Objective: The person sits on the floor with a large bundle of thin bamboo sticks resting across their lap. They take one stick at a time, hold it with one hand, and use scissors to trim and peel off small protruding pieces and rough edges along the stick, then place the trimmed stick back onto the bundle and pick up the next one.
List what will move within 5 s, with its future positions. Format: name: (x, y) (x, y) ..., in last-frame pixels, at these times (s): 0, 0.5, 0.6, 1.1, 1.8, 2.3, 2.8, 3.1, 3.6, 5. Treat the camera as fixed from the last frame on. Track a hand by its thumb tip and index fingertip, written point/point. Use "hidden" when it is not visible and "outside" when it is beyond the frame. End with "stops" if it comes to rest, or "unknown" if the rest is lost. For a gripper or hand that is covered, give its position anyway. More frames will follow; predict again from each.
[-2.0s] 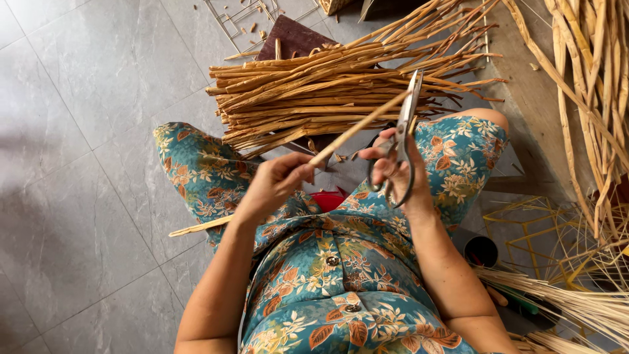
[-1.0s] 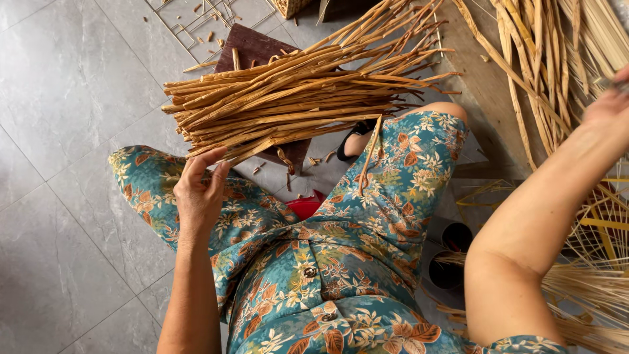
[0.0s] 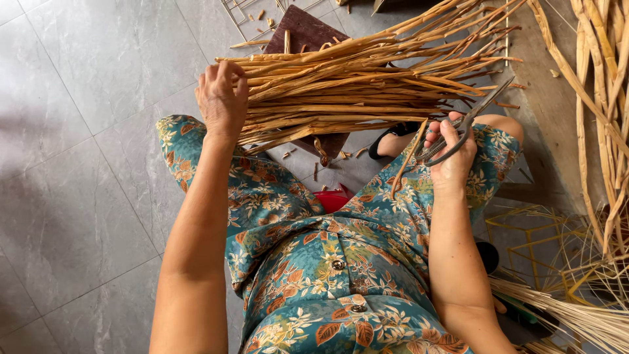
large metal scissors: (466, 122) (460, 123) (442, 133) (353, 139) (338, 176) (355, 172) (327, 153) (306, 186) (346, 180) (409, 149)
thin tan stick: (344, 71) (370, 83) (366, 98) (329, 169) (330, 194) (328, 189) (282, 175) (308, 192) (313, 170) (308, 166)
left hand: (243, 78)/(239, 73) (234, 136)/(216, 130) (237, 158)/(207, 136) (266, 161)/(260, 136) (300, 168)/(299, 153) (301, 169)/(301, 159) (157, 157)/(167, 150) (206, 139)/(185, 116) (306, 166)/(317, 167) (304, 174)/(317, 171)
right hand: (448, 122)/(453, 114) (420, 137)/(440, 116) (402, 151)/(426, 123) (333, 163)/(347, 131) (326, 219)/(336, 159) (332, 202)/(344, 158) (333, 169)/(338, 147) (311, 186)/(314, 171) (333, 193)/(340, 170) (390, 177)/(386, 148)

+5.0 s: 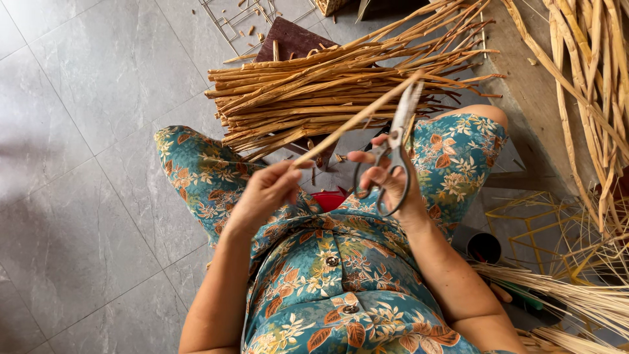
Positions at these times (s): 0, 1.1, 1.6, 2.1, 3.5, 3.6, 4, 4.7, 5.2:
large metal scissors: (396, 140) (618, 100) (564, 150) (443, 121) (324, 189) (324, 189) (345, 187) (312, 199) (288, 196)
thin tan stick: (300, 161) (565, 35) (503, 32) (503, 32) (503, 32) (503, 32) (503, 32) hidden hidden
thin tan stick: hidden hidden (346, 78) (325, 80) (325, 208) (324, 210) (318, 202) (226, 217) (263, 201)
left hand: (298, 172)/(311, 169) (245, 101)/(240, 93) (244, 97)/(240, 95) (236, 155)/(214, 134) (300, 189)/(293, 181) (299, 188)/(291, 182) (291, 179)/(283, 175) (24, 207)/(46, 201) (97, 165)/outside
right hand: (380, 167)/(374, 141) outside (557, 133)/(549, 130) (420, 131)/(441, 109) (323, 236)/(323, 171) (324, 232)/(325, 171) (328, 218)/(328, 172) (305, 219)/(303, 197) (302, 211)/(296, 185)

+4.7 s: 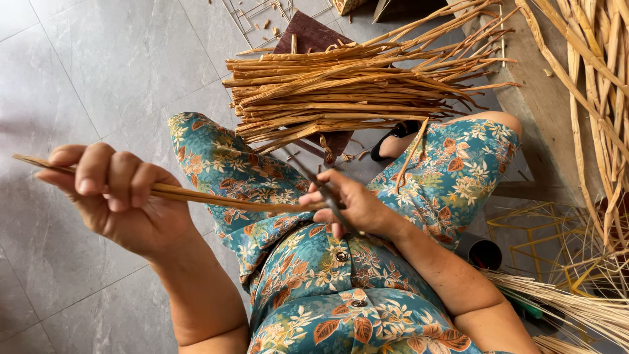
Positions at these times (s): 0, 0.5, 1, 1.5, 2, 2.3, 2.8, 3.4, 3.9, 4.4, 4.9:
large metal scissors: (324, 194) (302, 188) (292, 225) (410, 144) (427, 130) (388, 137) (510, 148) (614, 157) (511, 123) (410, 114) (357, 150)
thin tan stick: (241, 205) (277, 192) (318, 178) (310, 167) (311, 174) (354, 184) hidden hidden hidden hidden hidden
thin tan stick: hidden hidden hidden hidden hidden hidden hidden hidden (356, 80) (375, 120) (346, 154)
left hand: (45, 179)/(69, 174) (114, 144)/(17, 160) (326, 153)/(339, 148) (313, 163)/(328, 163) (317, 168)/(330, 170) (350, 188)/(350, 194) (296, 165)/(296, 151) (279, 127)/(275, 116) (260, 105)/(254, 96) (316, 160)/(310, 147) (298, 154)/(303, 139)
right hand: (316, 213)/(315, 191) (315, 204)/(311, 177) (312, 230)/(302, 207) (400, 167)/(398, 140) (408, 154)/(406, 138) (365, 169)/(369, 149) unknown

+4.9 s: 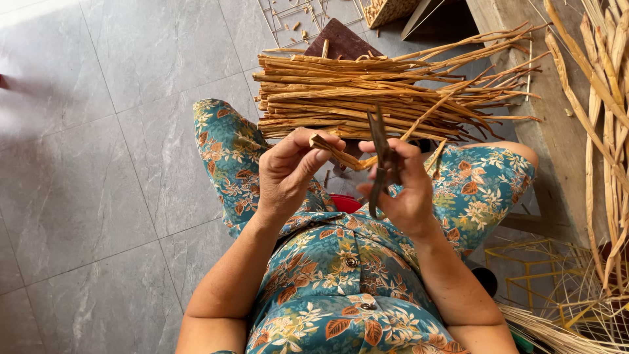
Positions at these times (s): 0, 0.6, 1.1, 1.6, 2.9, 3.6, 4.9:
large metal scissors: (381, 159) (365, 176) (363, 174) (374, 178) (315, 220) (422, 179) (449, 152)
thin tan stick: (371, 162) (362, 188) (350, 191) (356, 195) (321, 205) (320, 147) (350, 203)
left hand: (326, 155)/(332, 141) (334, 164)/(337, 156) (335, 160)/(335, 157) (344, 167)/(345, 169) (309, 144)/(298, 116) (318, 153)/(325, 147) (392, 195)/(390, 192)
right hand: (356, 190)/(380, 146) (351, 219)/(370, 160) (353, 214)/(369, 161) (353, 216)/(374, 166) (323, 227)/(330, 201) (401, 186)/(408, 168) (418, 177)/(426, 154)

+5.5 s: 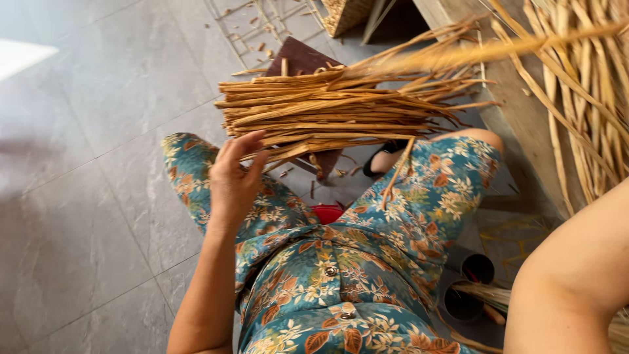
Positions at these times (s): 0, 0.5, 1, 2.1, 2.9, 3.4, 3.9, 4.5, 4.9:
large metal scissors: (523, 150) (595, 149) (501, 121) (395, 140) (334, 171) (328, 185) (343, 192) (347, 166) (291, 244)
thin tan stick: hidden hidden hidden (321, 147) (318, 186) (322, 204) (321, 205) (270, 187) (288, 227)
left hand: (267, 153)/(262, 135) outside outside (223, 161)/(207, 139) (294, 183)/(288, 166) (297, 178)/(298, 168) (294, 174)/(293, 170) (147, 161)/(140, 141) (290, 173)/(309, 160)

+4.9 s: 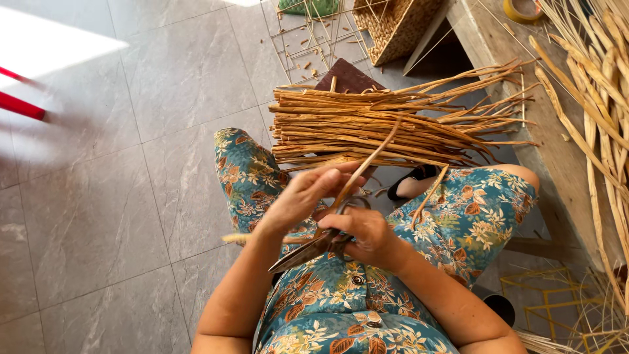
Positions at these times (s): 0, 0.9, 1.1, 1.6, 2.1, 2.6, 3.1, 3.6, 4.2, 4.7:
large metal scissors: (324, 242) (398, 189) (405, 181) (476, 170) outside (585, 230) (561, 207) (560, 207) (397, 185) (369, 195)
thin tan stick: (324, 226) (304, 196) (317, 214) (346, 192) (569, 110) hidden hidden hidden hidden hidden
thin tan stick: hidden hidden hidden hidden hidden hidden hidden (375, 117) (375, 201) (359, 214)
left hand: (335, 175)/(353, 166) (339, 181)/(345, 176) (358, 198)/(361, 201) (332, 202)/(334, 199) (303, 168)/(305, 153) (288, 133)/(288, 128) (277, 118)/(274, 109) (283, 120)/(279, 113) (329, 180)/(323, 159) (341, 189)/(340, 178)
right hand: (328, 238)/(323, 220) (379, 206)/(384, 185) (380, 208)/(389, 181) (433, 184)/(429, 180) outside (603, 199)/(590, 197) (549, 189)/(545, 189) (549, 188)/(545, 189) (375, 191)/(388, 168) (350, 234)/(366, 179)

